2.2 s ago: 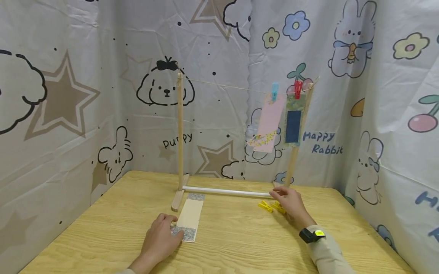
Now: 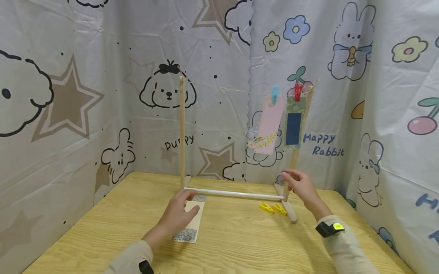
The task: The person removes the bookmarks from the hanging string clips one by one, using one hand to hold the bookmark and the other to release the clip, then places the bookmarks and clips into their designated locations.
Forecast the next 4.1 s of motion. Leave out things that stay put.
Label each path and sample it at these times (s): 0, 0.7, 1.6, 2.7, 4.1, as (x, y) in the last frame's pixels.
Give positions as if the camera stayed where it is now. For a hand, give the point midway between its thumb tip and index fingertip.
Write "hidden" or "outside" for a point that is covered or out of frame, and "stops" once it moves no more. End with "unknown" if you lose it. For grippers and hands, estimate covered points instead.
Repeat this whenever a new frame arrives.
left hand: (200, 198) (208, 182) (220, 169) (226, 157) (238, 149)
right hand: (281, 170) (285, 159) (283, 145) (281, 133) (277, 125)

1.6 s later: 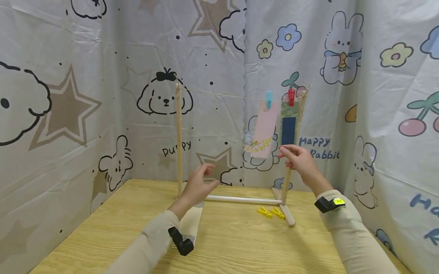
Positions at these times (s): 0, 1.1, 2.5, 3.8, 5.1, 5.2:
left hand: (217, 174) (223, 162) (235, 153) (243, 150) (250, 149) (250, 148)
right hand: (278, 148) (276, 137) (272, 129) (275, 121) (274, 101) (274, 99)

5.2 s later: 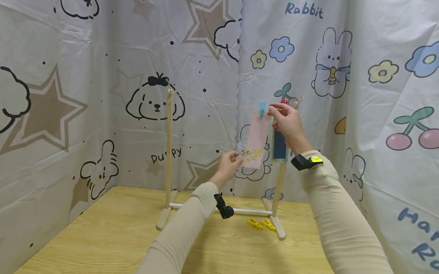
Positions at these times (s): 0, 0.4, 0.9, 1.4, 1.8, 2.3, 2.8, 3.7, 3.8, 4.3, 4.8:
right hand: (267, 108) (267, 98) (258, 101) (259, 104) (260, 103) (263, 104) (262, 104) (267, 103) (267, 102) (270, 101) (273, 98)

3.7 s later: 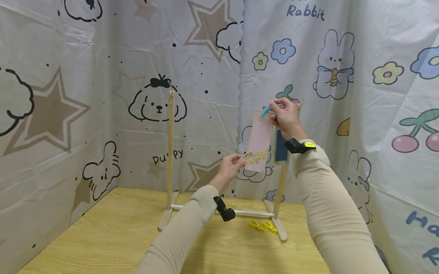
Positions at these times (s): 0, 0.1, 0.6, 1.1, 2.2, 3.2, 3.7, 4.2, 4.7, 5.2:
pink bookmark with yellow flowers: (259, 142) (259, 142) (260, 142) (259, 140) (255, 142) (250, 144) (246, 147) (243, 149) (242, 153) (239, 155)
light blue clothespin: (265, 111) (266, 111) (267, 109) (270, 105) (270, 107) (266, 111) (264, 116) (261, 120) (261, 124) (261, 128)
left hand: (245, 159) (245, 159) (245, 159) (244, 159) (240, 159) (235, 162) (232, 165) (229, 168) (228, 171) (224, 173)
right hand: (268, 105) (269, 104) (272, 102) (275, 99) (275, 101) (272, 105) (269, 109) (264, 114) (265, 118) (264, 121)

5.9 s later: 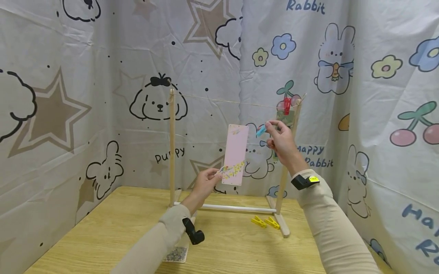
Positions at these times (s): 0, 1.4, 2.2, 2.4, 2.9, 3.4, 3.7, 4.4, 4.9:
pink bookmark with yellow flowers: (235, 155) (229, 160) (223, 164) (223, 167) (222, 169) (218, 173) (216, 175) (214, 178) (212, 180)
light blue clothespin: (261, 131) (255, 146) (256, 153) (256, 155) (257, 160) (259, 165) (260, 169) (259, 176) (259, 180)
left hand: (222, 173) (216, 179) (210, 183) (210, 185) (209, 188) (205, 190) (203, 192) (201, 195) (200, 199)
right hand: (264, 124) (257, 137) (258, 146) (258, 148) (259, 151) (261, 157) (260, 161) (260, 167) (260, 171)

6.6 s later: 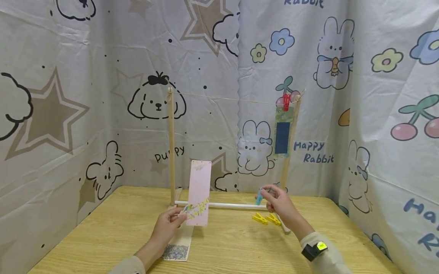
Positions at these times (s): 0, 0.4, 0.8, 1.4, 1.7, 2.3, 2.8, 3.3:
pink bookmark with yellow flowers: (199, 193) (197, 194) (192, 199) (186, 206) (185, 210) (184, 222) (183, 223) (182, 227)
light blue clothespin: (259, 199) (257, 207) (260, 214) (262, 221) (263, 225) (261, 228) (259, 228) (257, 224)
left hand: (187, 210) (184, 211) (178, 214) (172, 221) (171, 225) (171, 235) stops
right hand: (258, 190) (255, 198) (257, 203) (259, 209) (258, 211) (253, 216) (251, 218) (250, 218)

